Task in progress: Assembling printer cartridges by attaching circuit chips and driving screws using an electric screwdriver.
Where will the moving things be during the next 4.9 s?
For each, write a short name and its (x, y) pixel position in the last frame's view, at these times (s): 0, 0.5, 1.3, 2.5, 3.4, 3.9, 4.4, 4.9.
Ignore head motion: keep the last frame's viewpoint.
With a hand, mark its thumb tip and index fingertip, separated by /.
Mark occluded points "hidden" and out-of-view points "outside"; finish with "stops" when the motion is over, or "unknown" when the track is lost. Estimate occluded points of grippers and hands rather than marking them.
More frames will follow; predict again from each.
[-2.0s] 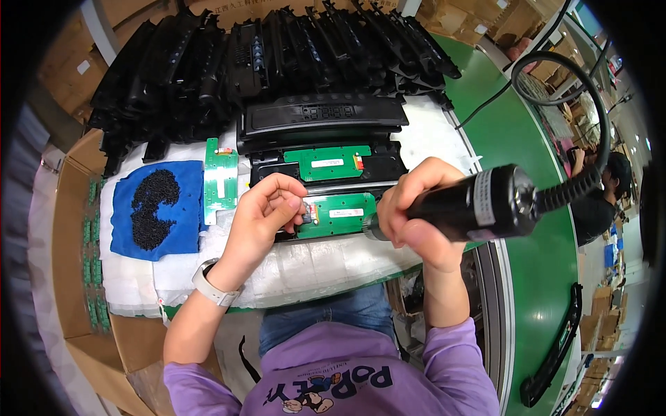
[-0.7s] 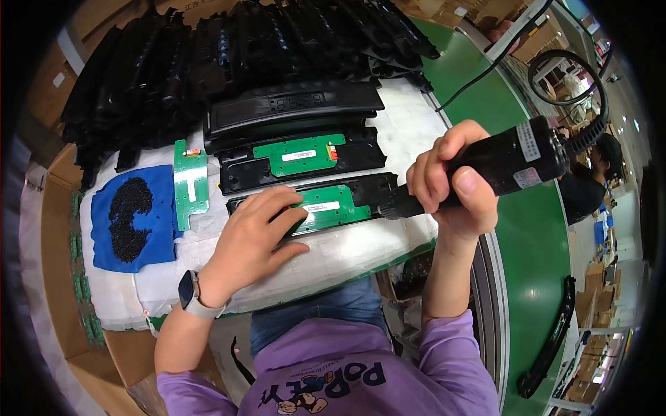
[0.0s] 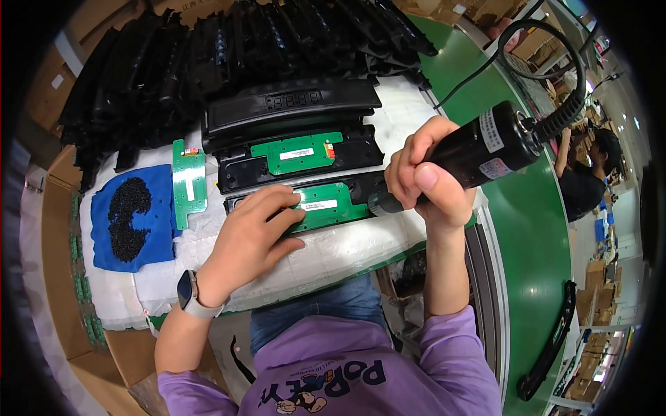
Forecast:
black electric screwdriver: (463, 158) (529, 179) (440, 148) (442, 153) stops
black panel with fitted circuit board: (317, 205) (316, 203) (305, 156) (280, 96) (261, 135) (257, 160) (242, 183) (251, 202)
stack of assembled black panels: (290, 108) (290, 108) (290, 108) (290, 108) (265, 144) (265, 173) (249, 190) (222, 186)
left hand: (298, 243)/(299, 217) (297, 238)/(297, 212) (296, 187)/(307, 162) (229, 132)/(203, 101) (261, 145)/(288, 160) (258, 155)/(290, 181) (233, 157)/(244, 180) (283, 202)/(239, 139)
right hand: (416, 170)/(418, 158) (505, 175)/(484, 147) (425, 145)/(442, 126) (351, 81)/(377, 60) (324, 129)/(322, 90) (299, 156)/(289, 133) (271, 170)/(267, 156) (317, 201)/(276, 197)

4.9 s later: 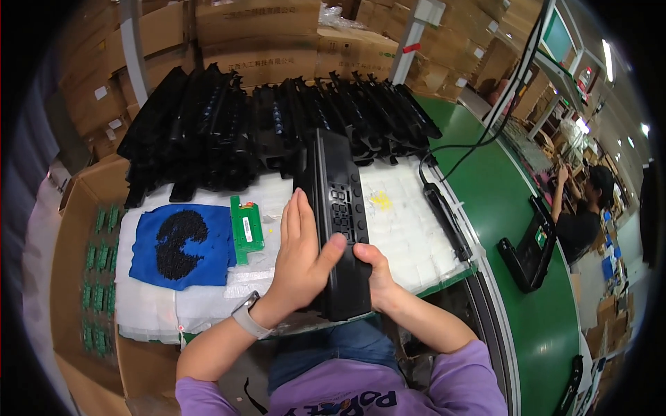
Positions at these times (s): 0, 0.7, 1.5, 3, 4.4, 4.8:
black panel with fitted circuit board: (341, 222) (559, 272) (550, 301) (566, 336) stops
stack of assembled black panels: (317, 213) (549, 268) (548, 303) (563, 335) stops
black plastic panel housing: hidden hidden hidden (417, 115) (350, 217) (358, 212)
black plastic panel housing: hidden hidden hidden (411, 106) (360, 224) (354, 265)
left hand: (341, 239)/(305, 195) (321, 242)/(321, 230) (337, 262)/(338, 258) (345, 274)/(344, 272) (308, 236)/(306, 217) (315, 242)/(308, 218)
right hand: (359, 245)/(325, 243) (562, 289)/(552, 279) (540, 268)/(549, 258) (405, 106)/(418, 107) (351, 208)/(336, 201) (371, 246)/(367, 232)

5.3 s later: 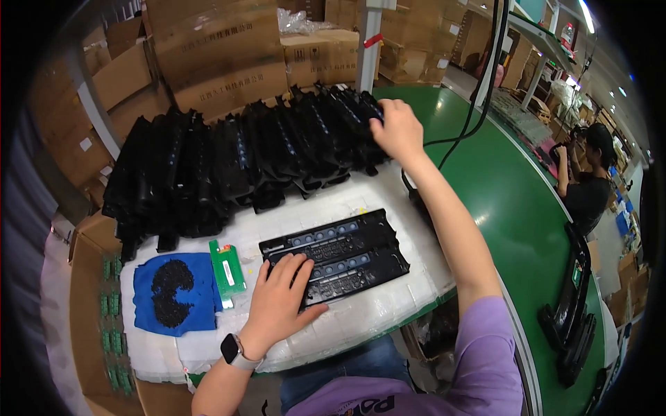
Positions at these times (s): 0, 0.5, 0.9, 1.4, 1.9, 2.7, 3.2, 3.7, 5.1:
black plastic panel housing: (369, 112) (375, 110) (385, 87) (340, 301) (329, 282) stops
black plastic panel housing: hidden hidden hidden hidden (349, 119) (356, 329) (342, 319) stops
green circuit board: (227, 270) (227, 270) (227, 270) (227, 270) (227, 270) (223, 262) (221, 252) (312, 265) (302, 211)
left hand: (322, 308)/(307, 264) (319, 308)/(304, 264) (315, 293)/(297, 251) (314, 311)/(302, 276) (332, 321)/(326, 279) (243, 272)/(220, 268) (216, 269)/(211, 267) (297, 280)/(294, 262) (265, 257)/(267, 238)
right hand: (372, 124)/(380, 112) (390, 117)/(392, 115) (409, 102)/(408, 95) (361, 278)/(351, 272) (348, 118)/(356, 114) (407, 322)/(406, 321) (389, 321)/(386, 306) (344, 273)/(329, 259) (324, 217)/(322, 211)

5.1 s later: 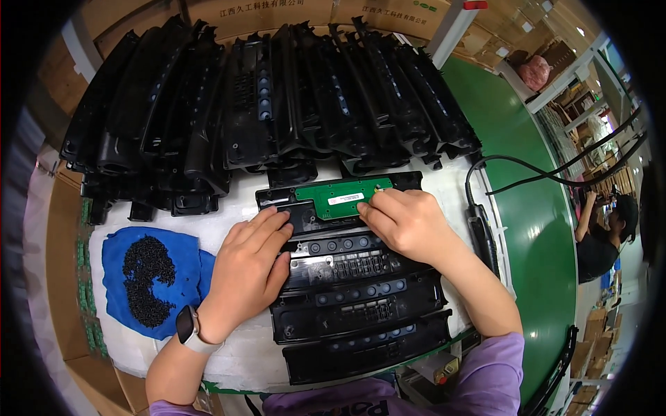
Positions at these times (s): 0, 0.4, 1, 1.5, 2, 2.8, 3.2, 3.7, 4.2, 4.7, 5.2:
green circuit board: hidden hidden hidden hidden hidden hidden hidden hidden (57, 293) (215, 345) (387, 289)
green circuit board: hidden hidden hidden hidden hidden hidden hidden hidden (48, 290) (198, 379) (356, 320)
green circuit board: hidden hidden hidden hidden hidden hidden hidden hidden (43, 285) (188, 382) (340, 320)
left hand: (282, 257)/(290, 231) (288, 256)/(294, 230) (122, 300)/(104, 288) (148, 366)/(144, 365) (136, 313)/(131, 307) (116, 281)/(102, 278) (106, 288)/(96, 287) (101, 294)/(91, 286) (48, 280)/(45, 276) (231, 403)/(184, 349) (371, 345)/(359, 291)
right hand: (371, 215)/(372, 208) (372, 219)/(376, 211) (391, 240)/(385, 226) (262, 387)/(246, 384) (202, 376)/(191, 368) (183, 378)/(179, 371) (182, 380)/(180, 374) (172, 375)/(171, 369) (163, 373)/(163, 364) (237, 415)/(217, 377) (394, 336)/(388, 321)

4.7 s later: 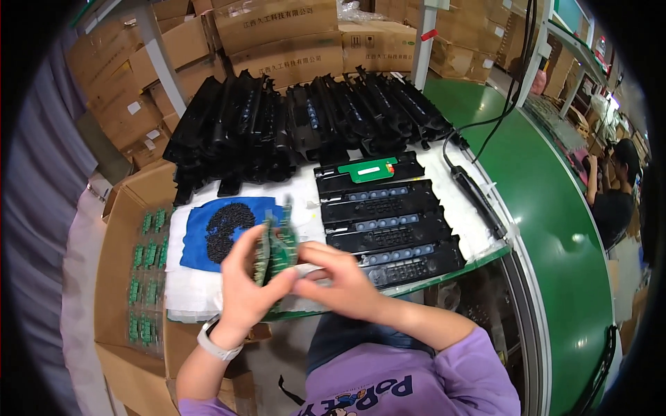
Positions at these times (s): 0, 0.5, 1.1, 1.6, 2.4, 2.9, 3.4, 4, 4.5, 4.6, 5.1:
green circuit board: (284, 244) (405, 209) (376, 193) stops
green circuit board: (271, 250) (379, 218) (309, 218) (306, 217) (302, 209) (388, 179) (385, 228) stops
green circuit board: (261, 255) (369, 217) (300, 212) (297, 213) (290, 203) (297, 220) (307, 224) (307, 222) (347, 207) (362, 223) (398, 268)
left hand: (292, 271)/(266, 228) (393, 231)/(380, 200) (312, 203)/(316, 197) (309, 203)/(315, 198) (308, 189)/(298, 180) (285, 192)/(307, 188) (303, 196)/(318, 196) (300, 194)/(319, 194) (380, 223)/(349, 174) (379, 258)/(346, 189) (376, 303)/(370, 259)
right hand: (294, 289)/(285, 253) (412, 236)/(405, 226) (403, 207)/(393, 195) (393, 210)/(390, 199) (331, 224)/(332, 211) (401, 202)/(403, 189) (403, 235)/(399, 230) (396, 244)/(397, 234) (368, 254)/(368, 217) (393, 248)/(392, 222) (424, 274)/(418, 263)

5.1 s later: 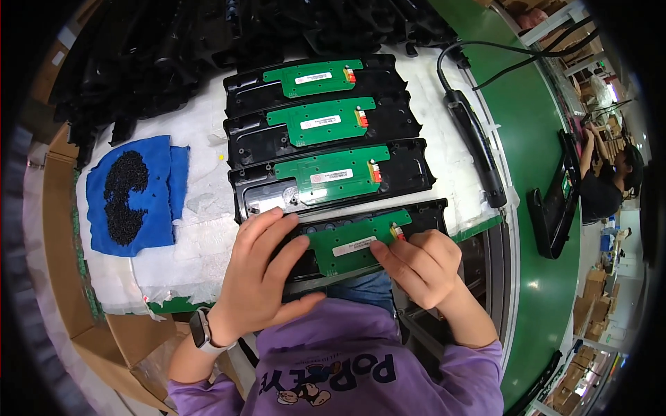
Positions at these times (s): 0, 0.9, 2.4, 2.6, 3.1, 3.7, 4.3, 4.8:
black electric screwdriver: (478, 147) (478, 147) (474, 140) (476, 142) hidden outside outside outside
pinch of small black screws: hidden hidden (126, 172) (165, 159) (280, 118) (276, 126) (273, 140) (264, 128)
left hand: (318, 295)/(307, 241) (311, 277)/(327, 244) (117, 160)/(124, 157) (158, 143)/(166, 148) (273, 97)/(288, 104) (272, 129)/(279, 118) (281, 137)/(286, 132) (260, 120)/(266, 119)
right hand: (390, 255)/(384, 244) (380, 260)/(384, 235) (470, 153)/(487, 143) (471, 156)/(479, 143) unknown

